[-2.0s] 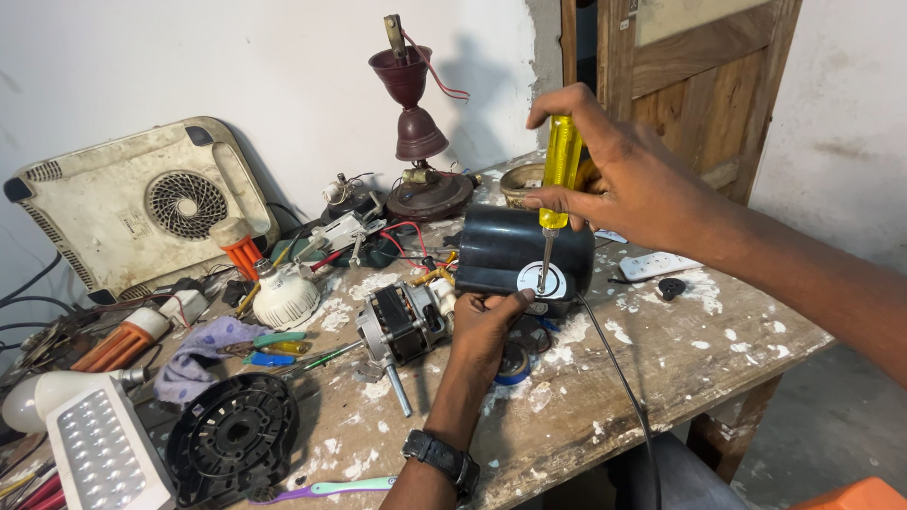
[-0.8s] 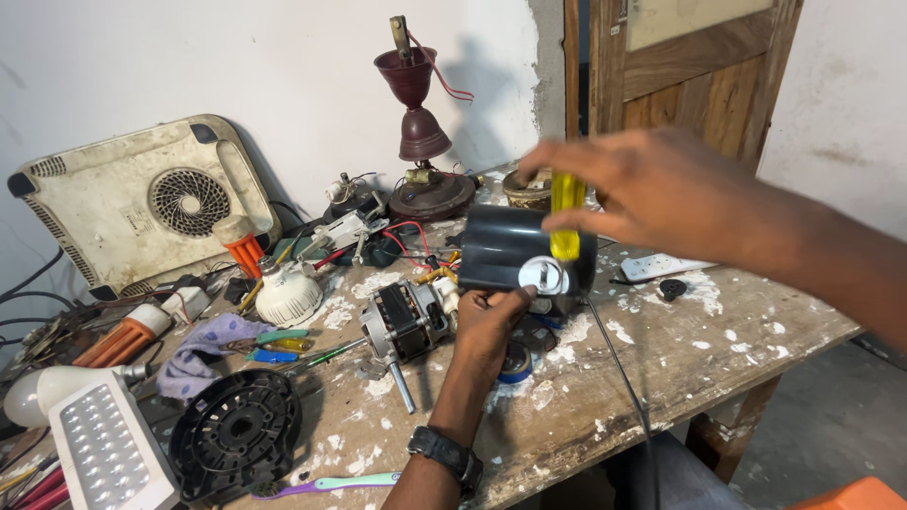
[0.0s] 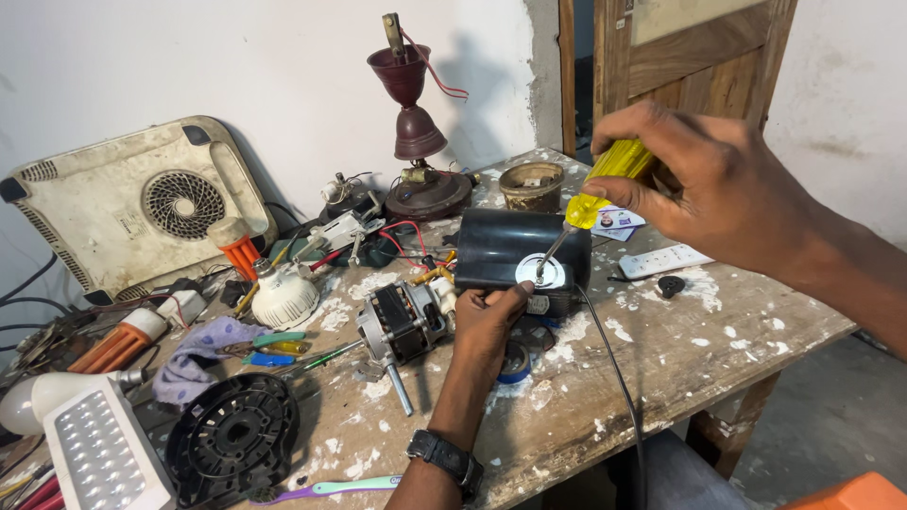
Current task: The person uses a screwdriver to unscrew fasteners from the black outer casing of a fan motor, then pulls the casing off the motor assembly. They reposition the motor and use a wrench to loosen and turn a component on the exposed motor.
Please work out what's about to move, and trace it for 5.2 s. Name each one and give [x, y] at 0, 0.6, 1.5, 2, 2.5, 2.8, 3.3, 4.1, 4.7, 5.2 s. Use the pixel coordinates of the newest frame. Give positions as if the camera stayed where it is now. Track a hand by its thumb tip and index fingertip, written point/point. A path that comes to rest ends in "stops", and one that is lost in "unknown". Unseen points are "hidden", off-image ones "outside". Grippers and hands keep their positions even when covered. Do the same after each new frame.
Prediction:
yellow-handled screwdriver: [591, 203] [587, 208] [575, 203] [563, 209] [545, 207] stops
right hand: [598, 199]/[599, 144] [593, 207]/[589, 150] [576, 204]/[571, 138] [579, 197]/[540, 135] [524, 195]/[523, 142] [552, 180]/[522, 121] [531, 192]/[522, 137] [515, 199]/[530, 136] [516, 197]/[520, 139] [523, 186]/[518, 131]

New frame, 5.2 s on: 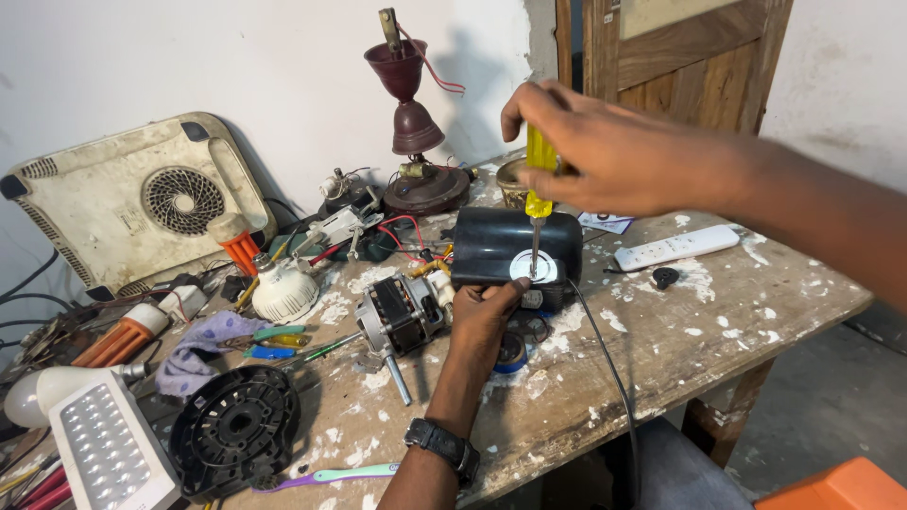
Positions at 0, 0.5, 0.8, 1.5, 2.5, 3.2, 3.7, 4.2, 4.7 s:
yellow-handled screwdriver: [539, 198] [538, 198] [530, 208] [532, 204] [527, 198] [521, 205] [527, 207] [524, 203] [516, 212]
right hand: [519, 179]/[513, 125] [518, 179]/[513, 127] [507, 187]/[488, 153] [511, 189]/[503, 135] [486, 176]/[498, 128] [501, 179]/[486, 148] [506, 183]/[493, 144] [504, 180]/[497, 145] [491, 201]/[454, 150]

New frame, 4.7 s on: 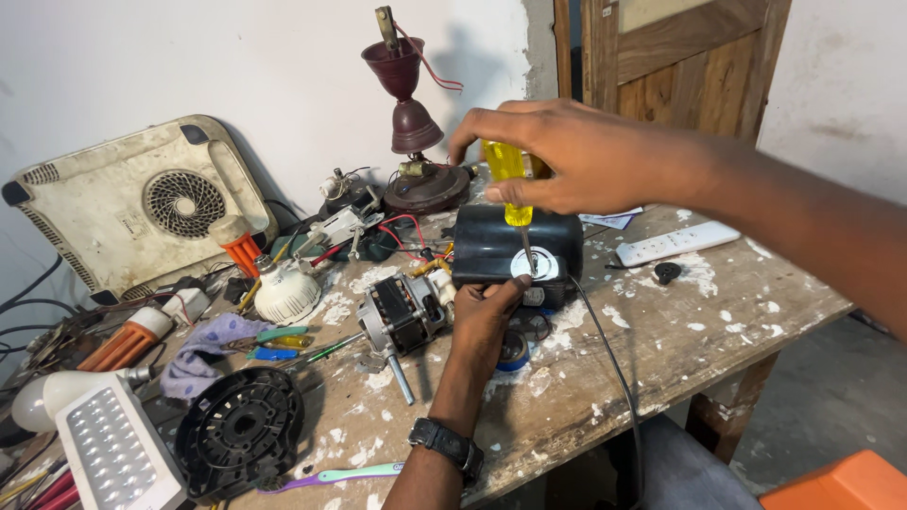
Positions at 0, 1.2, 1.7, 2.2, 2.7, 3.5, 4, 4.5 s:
yellow-handled screwdriver: [516, 210] [524, 201] [512, 206] [522, 197] [523, 198] [533, 190] stops
right hand: [490, 199]/[452, 149] [508, 180]/[490, 143] [496, 196]/[476, 153] [496, 190]/[481, 124] [496, 197]/[500, 128] [507, 178]/[517, 127] [513, 172]/[538, 106] [534, 182]/[526, 133]

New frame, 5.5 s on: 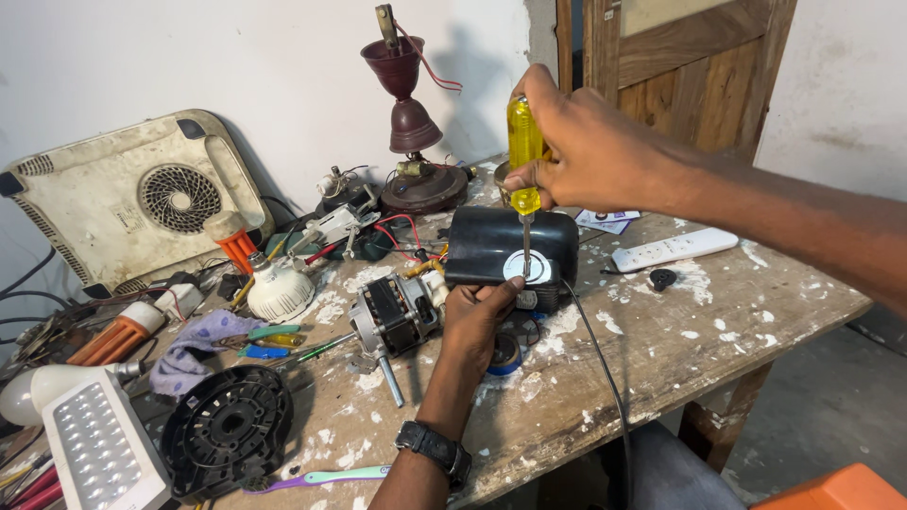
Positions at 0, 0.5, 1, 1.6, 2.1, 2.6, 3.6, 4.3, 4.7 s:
yellow-handled screwdriver: [526, 191] [570, 156] [632, 265] [612, 301] stops
small black knob: [662, 279] [662, 279] [662, 279] [662, 279] [652, 265] [541, 226] [527, 260] stops
left hand: [518, 283]/[512, 281] [518, 287]/[512, 285] [513, 285]/[493, 297] [509, 292]/[500, 293] [510, 288]/[497, 297] [508, 280]/[494, 297] [512, 279]/[499, 297] stops
right hand: [516, 172]/[533, 120] [551, 117]/[580, 59] [580, 228]/[588, 195] [607, 252]/[603, 243] [651, 293]/[641, 276] [533, 245]/[549, 236] [542, 269]/[533, 256] [539, 279]/[527, 253] [533, 266]/[531, 253]

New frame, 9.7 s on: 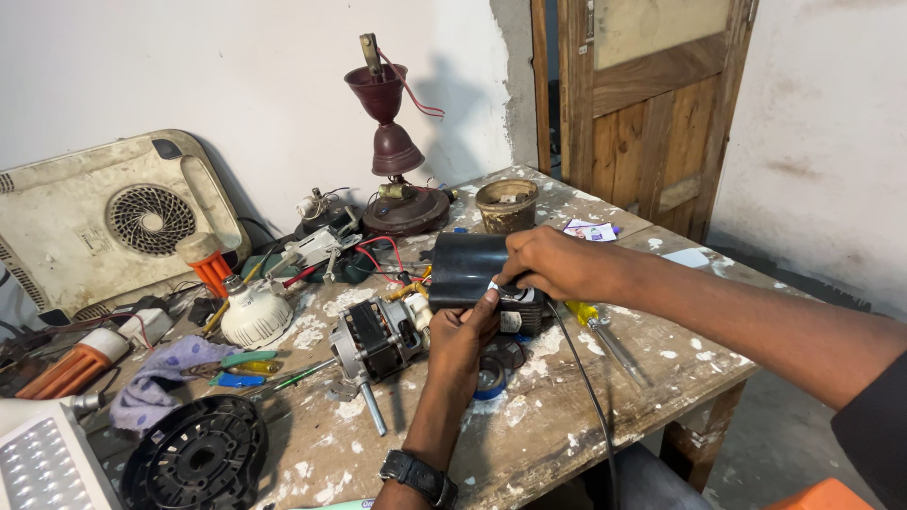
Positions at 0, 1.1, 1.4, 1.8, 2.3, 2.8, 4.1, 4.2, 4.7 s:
right hand: [522, 289]/[498, 280] [524, 283]/[503, 278] [534, 280]/[499, 282] [514, 294]/[504, 274] [520, 288]/[506, 289] [525, 287]/[509, 274] [499, 272]/[529, 304] [494, 274]/[534, 295] [516, 293]/[523, 273]

